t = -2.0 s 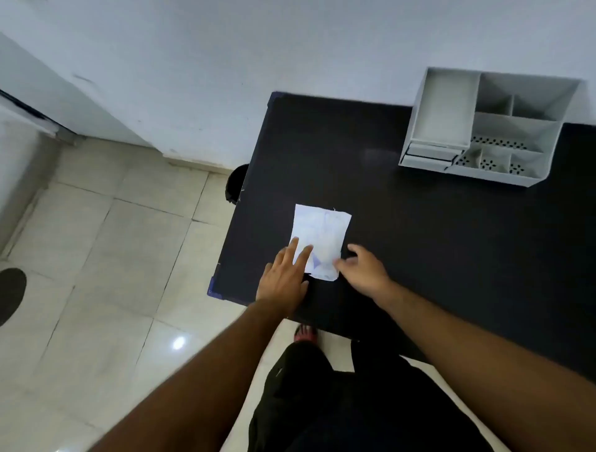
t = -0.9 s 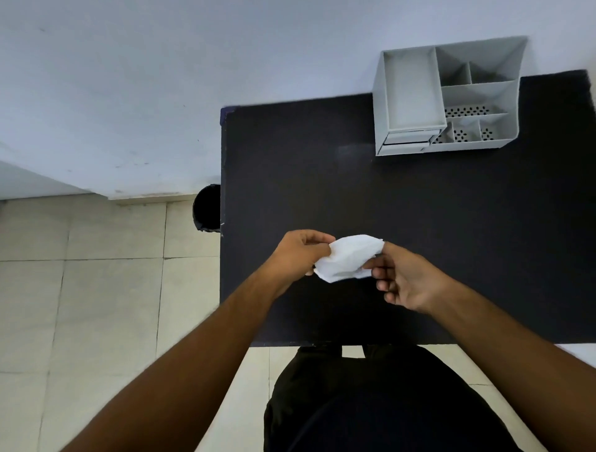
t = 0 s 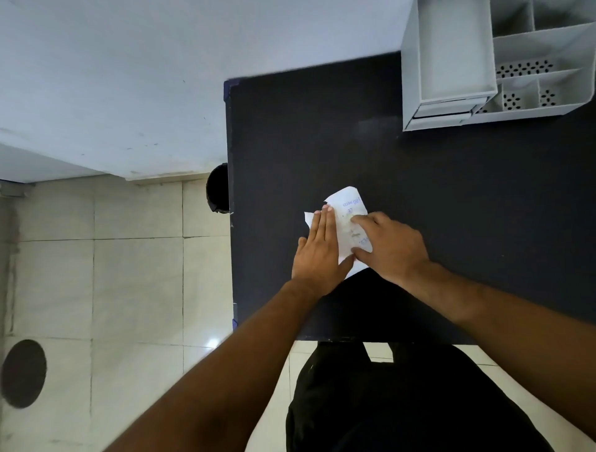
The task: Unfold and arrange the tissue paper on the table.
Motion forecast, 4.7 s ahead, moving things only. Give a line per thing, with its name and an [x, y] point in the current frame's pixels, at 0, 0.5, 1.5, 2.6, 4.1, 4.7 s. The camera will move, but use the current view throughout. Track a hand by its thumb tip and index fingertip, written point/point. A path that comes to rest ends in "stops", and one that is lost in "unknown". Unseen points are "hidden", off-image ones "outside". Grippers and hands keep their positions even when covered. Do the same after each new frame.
white paper pouch with blue print: [343, 231] [336, 236] [362, 232] [375, 234] [354, 242] [378, 237]
left hand: [356, 251]/[326, 210] [351, 257]/[318, 212] [359, 247]/[347, 194] [345, 201]/[336, 202] [311, 247]/[301, 242] [352, 226]/[345, 233]
right hand: [354, 247]/[357, 217] [355, 240]/[348, 223] [401, 214]/[396, 216] [433, 215]/[434, 195] [406, 264]/[407, 242] [411, 238]/[410, 238]

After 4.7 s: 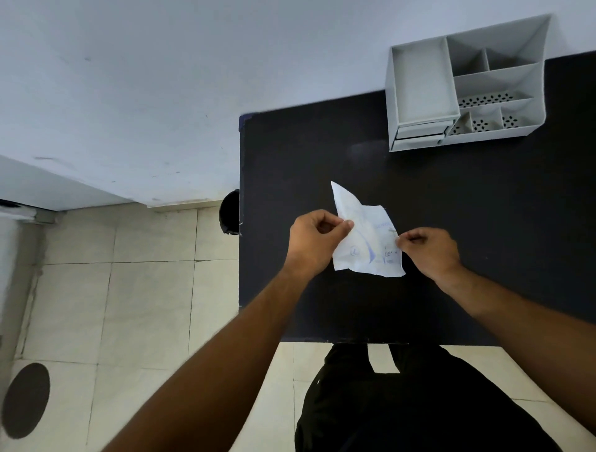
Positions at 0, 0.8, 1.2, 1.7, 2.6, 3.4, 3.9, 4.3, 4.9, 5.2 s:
white paper pouch with blue print: [367, 237] [366, 230] [353, 232] [323, 234] [319, 230] [311, 233] [311, 233] [309, 231] [312, 234] [317, 233]
white tissue paper wad: hidden hidden hidden hidden hidden [360, 227] [363, 229] [369, 227] [379, 223] [391, 214]
left hand: [342, 224]/[337, 230] [350, 225]/[345, 229] [337, 217]/[333, 222] [277, 233]/[274, 232] [330, 243]/[330, 213] [330, 244]/[333, 207] [336, 241]/[336, 206] [341, 254]/[337, 210] stops
right hand: [398, 240]/[398, 240] [385, 244]/[384, 246] [389, 237]/[388, 241] [366, 240]/[366, 244] [362, 217]/[363, 218] [364, 214]/[366, 211] [369, 223]/[371, 216] [375, 226]/[377, 214] [388, 231]/[383, 216] [402, 222]/[393, 210]

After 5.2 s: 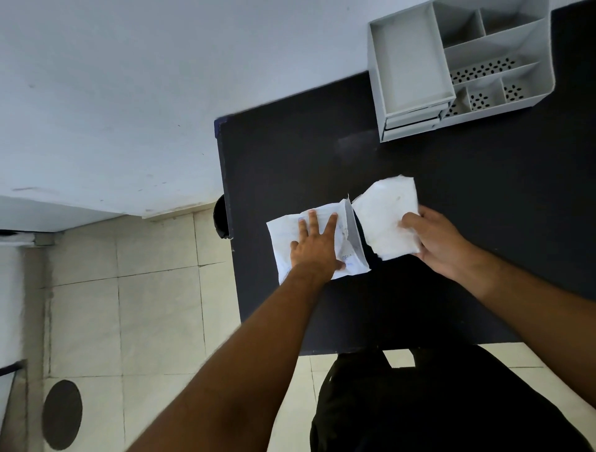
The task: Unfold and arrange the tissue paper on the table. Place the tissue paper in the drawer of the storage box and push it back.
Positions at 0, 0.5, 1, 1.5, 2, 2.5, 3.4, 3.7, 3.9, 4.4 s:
white tissue paper wad: [387, 217] [398, 208] [398, 239] [427, 235] [450, 224] [436, 215] [431, 238] [435, 229] [434, 226] [431, 232]
left hand: [342, 262]/[331, 212] [376, 208]/[387, 215] [385, 212]/[375, 207] [390, 206]/[381, 206] [414, 203]/[400, 201] [389, 166]/[400, 184] [424, 195]/[408, 202] [427, 188]/[413, 193] [415, 173]/[416, 191] [429, 194]/[412, 195]
right hand: [400, 226]/[389, 213] [412, 199]/[398, 192] [403, 202]/[388, 206] [456, 199]/[429, 213] [473, 210]/[466, 200] [460, 210]/[450, 195] [431, 200]/[425, 195] [437, 176]/[422, 183] [436, 183]/[432, 180] [427, 200]/[421, 181]

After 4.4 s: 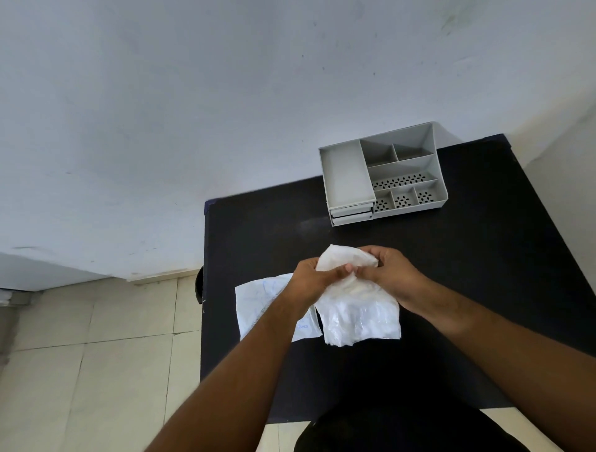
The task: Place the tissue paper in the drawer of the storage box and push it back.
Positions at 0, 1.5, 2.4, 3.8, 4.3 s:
white tissue paper wad: [357, 297] [313, 297] [323, 313] [364, 249] [360, 244]
small gray plastic drawer: [352, 210] [356, 230] [357, 238] stops
left hand: [351, 267]/[344, 267] [308, 269]/[303, 273] [320, 282]/[312, 286] [341, 231]/[333, 232] [340, 232]/[328, 234]
right hand: [351, 272]/[348, 257] [359, 255]/[361, 257] [369, 272]/[366, 275] [369, 225]/[374, 216] [370, 223]/[379, 213]

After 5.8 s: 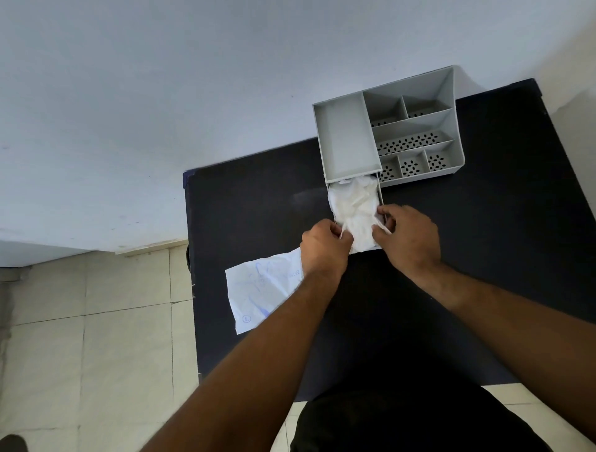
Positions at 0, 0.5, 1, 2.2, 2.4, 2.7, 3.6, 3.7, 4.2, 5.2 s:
left hand: [346, 231]/[340, 237] [354, 241]/[345, 236] [351, 237]/[340, 229] [349, 253]/[339, 210] [353, 253]/[342, 207] [355, 255]/[347, 200] [354, 256]/[345, 193] [352, 254]/[351, 189] [347, 254]/[346, 190] [349, 249]/[345, 192]
right hand: [374, 225]/[379, 206] [378, 229]/[377, 211] [377, 232]/[379, 214] [383, 256]/[376, 221] [380, 255]/[372, 221] [362, 254]/[365, 198] [359, 252]/[363, 187] [361, 251]/[363, 187] [360, 237]/[366, 198] [360, 221]/[364, 188]

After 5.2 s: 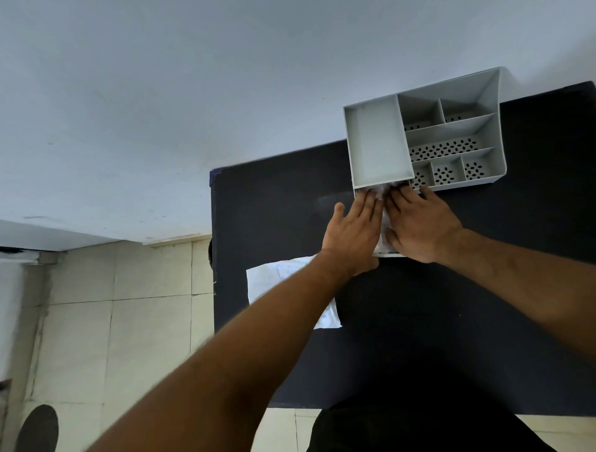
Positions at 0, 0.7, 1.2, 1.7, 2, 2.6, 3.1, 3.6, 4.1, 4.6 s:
white tissue paper wad: [384, 220] [386, 196] [385, 217] [388, 200] [385, 200] stops
small gray plastic drawer: [385, 223] [385, 223] [386, 222] [389, 219] [387, 215] [387, 212] [385, 210] [383, 206] [384, 203] [386, 201]
left hand: [374, 257]/[372, 199] [379, 259]/[377, 196] [379, 256]/[368, 201] [385, 250]/[380, 195] [374, 240]/[369, 206] [374, 233]/[370, 204] [368, 232]/[367, 221] [364, 232]/[375, 203] [365, 230]/[367, 212] [370, 219]/[374, 207]
right hand: [387, 230]/[393, 195] [387, 237]/[387, 200] [392, 230]/[392, 198] [405, 232]/[393, 215] [403, 222]/[392, 205] [392, 226]/[392, 211] [390, 234]/[393, 218] [395, 224]/[388, 204] [409, 222]/[398, 201] [405, 217]/[402, 200]

